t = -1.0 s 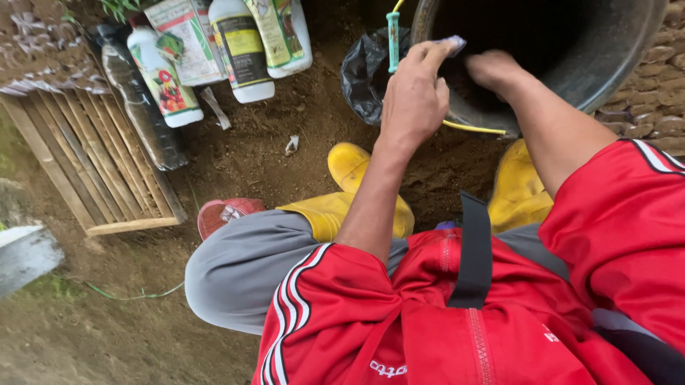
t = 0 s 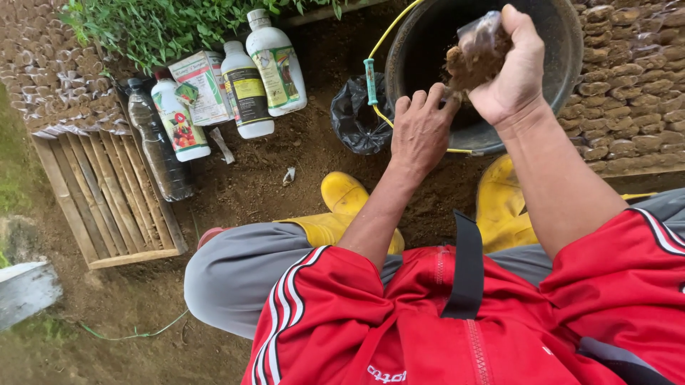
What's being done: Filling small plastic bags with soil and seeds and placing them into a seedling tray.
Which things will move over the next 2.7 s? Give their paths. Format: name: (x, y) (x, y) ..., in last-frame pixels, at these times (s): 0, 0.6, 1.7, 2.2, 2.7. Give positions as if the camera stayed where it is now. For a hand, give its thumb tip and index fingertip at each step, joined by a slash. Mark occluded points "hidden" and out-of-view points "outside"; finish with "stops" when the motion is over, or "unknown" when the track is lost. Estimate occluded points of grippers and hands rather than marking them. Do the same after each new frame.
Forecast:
small clear plastic seedling bag: (482, 37) (490, 52) (449, 76) (441, 77) (430, 82)
left hand: (433, 113)/(453, 96) (432, 109)/(450, 95) (448, 103)/(439, 67) (461, 95)/(451, 62) (446, 92)/(435, 78)
right hand: (504, 9)/(491, 31) (485, 33)/(468, 55) (440, 88)/(440, 75) (484, 87)/(446, 62) (482, 98)/(483, 82)

